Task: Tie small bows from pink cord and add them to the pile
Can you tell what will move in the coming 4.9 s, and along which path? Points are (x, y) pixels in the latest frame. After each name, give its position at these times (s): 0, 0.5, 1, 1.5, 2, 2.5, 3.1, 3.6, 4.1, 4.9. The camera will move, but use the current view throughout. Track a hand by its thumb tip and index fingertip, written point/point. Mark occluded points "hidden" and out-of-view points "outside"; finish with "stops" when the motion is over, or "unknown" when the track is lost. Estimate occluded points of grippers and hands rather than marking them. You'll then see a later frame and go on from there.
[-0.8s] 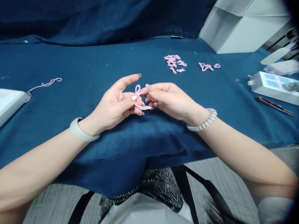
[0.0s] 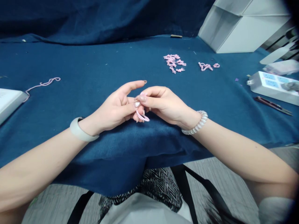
short pink cord: (141, 110) (150, 90) (148, 91) (148, 94) (146, 98) (149, 96) (142, 102) (142, 103) (141, 95) (136, 94)
left hand: (147, 104)/(148, 85) (148, 108)/(148, 103) (137, 99)/(142, 92) (143, 104)/(152, 104) (147, 109)/(145, 110) (142, 106)/(141, 104) (142, 105)/(142, 102) (143, 105)/(145, 105) (138, 97)/(144, 93) (142, 98)/(126, 96)
right hand: (138, 98)/(139, 106) (153, 72)/(155, 79) (149, 76)/(151, 83) (146, 81)/(148, 89) (144, 83)/(147, 91) (146, 78)/(152, 87) (142, 89)/(145, 92) (140, 89)/(144, 93) (139, 91)/(145, 95) (141, 92)/(145, 95)

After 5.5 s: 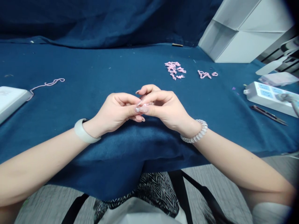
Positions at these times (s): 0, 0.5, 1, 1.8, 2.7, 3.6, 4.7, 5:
short pink cord: (141, 106) (142, 113) (141, 109) (142, 102) (137, 100) (143, 118) (141, 121) (141, 117)
left hand: (147, 110)/(143, 108) (146, 113)/(141, 113) (144, 107)/(135, 106) (144, 101)/(138, 102) (141, 98)/(132, 100) (148, 117)/(142, 117) (145, 120)/(141, 114) (139, 106)/(140, 106)
right hand: (138, 111)/(139, 106) (136, 120)/(135, 88) (142, 109)/(143, 107) (145, 103)/(148, 107) (145, 105)/(143, 104) (145, 116)/(144, 120) (143, 121)/(143, 124) (146, 117)/(142, 124)

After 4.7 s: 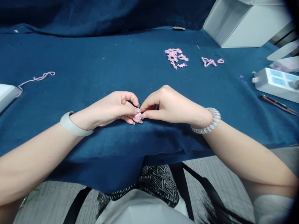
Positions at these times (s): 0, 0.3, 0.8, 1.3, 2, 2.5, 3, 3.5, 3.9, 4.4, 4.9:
short pink cord: (138, 116) (139, 112) (140, 104) (140, 93) (139, 93) (139, 92) (139, 92) (140, 92) (139, 92) (138, 94) (138, 95)
left hand: (143, 115)/(138, 108) (135, 99)/(137, 99) (133, 93)/(136, 97) (143, 97)/(139, 96) (136, 95)/(142, 95) (133, 95)/(135, 97) (134, 95)/(134, 97) (134, 94)/(137, 96) (134, 94)/(135, 97) (133, 96)/(133, 99) (133, 96)/(133, 99)
right hand: (141, 115)/(141, 119) (144, 112)/(140, 119) (143, 104)/(138, 109) (137, 94)/(139, 96) (137, 94)/(140, 95) (138, 93)/(140, 93) (139, 94)/(141, 94) (138, 94)/(140, 94) (138, 94)/(140, 95) (135, 96)/(136, 94) (135, 95)/(133, 90)

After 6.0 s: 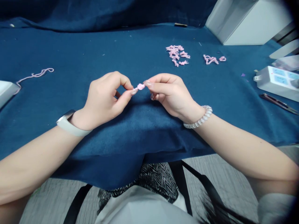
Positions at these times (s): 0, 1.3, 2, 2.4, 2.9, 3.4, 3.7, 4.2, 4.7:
left hand: (134, 91)/(132, 91) (141, 91)/(137, 98) (134, 89)/(134, 91) (136, 92)/(133, 95) (138, 91)/(136, 92) (134, 89)/(132, 92) (137, 92)/(137, 93) (136, 93)/(133, 97) (137, 93)/(133, 96)
right hand: (144, 85)/(145, 86) (143, 86)/(145, 82) (136, 94)/(135, 92) (138, 93)/(135, 89) (138, 94)/(135, 88) (138, 94)/(135, 87) (138, 94)/(135, 88) (137, 95)/(133, 90) (136, 95)/(135, 88)

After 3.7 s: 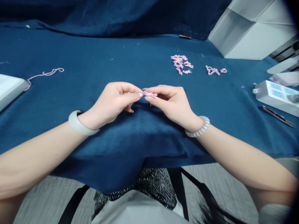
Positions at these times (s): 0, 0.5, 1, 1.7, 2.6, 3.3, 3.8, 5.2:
left hand: (144, 97)/(144, 97) (143, 98)/(140, 101) (144, 98)/(140, 100) (143, 97)/(139, 100) (150, 96)/(142, 101) (152, 97)/(145, 100) (147, 95)/(144, 102) (147, 95)/(142, 103)
right hand: (145, 99)/(142, 93) (144, 99)/(141, 95) (143, 100)/(142, 93) (145, 96)/(145, 96) stops

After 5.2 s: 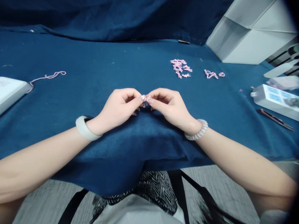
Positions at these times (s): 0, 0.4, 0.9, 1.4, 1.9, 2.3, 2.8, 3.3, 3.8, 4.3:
left hand: (147, 98)/(142, 106) (145, 98)/(142, 107) (143, 96)/(142, 106) (144, 99)/(143, 107) (145, 98)/(142, 108) (144, 92)/(144, 104) (148, 98)/(143, 105) (141, 95)/(140, 104) (143, 97)/(138, 107) (143, 99)/(138, 108)

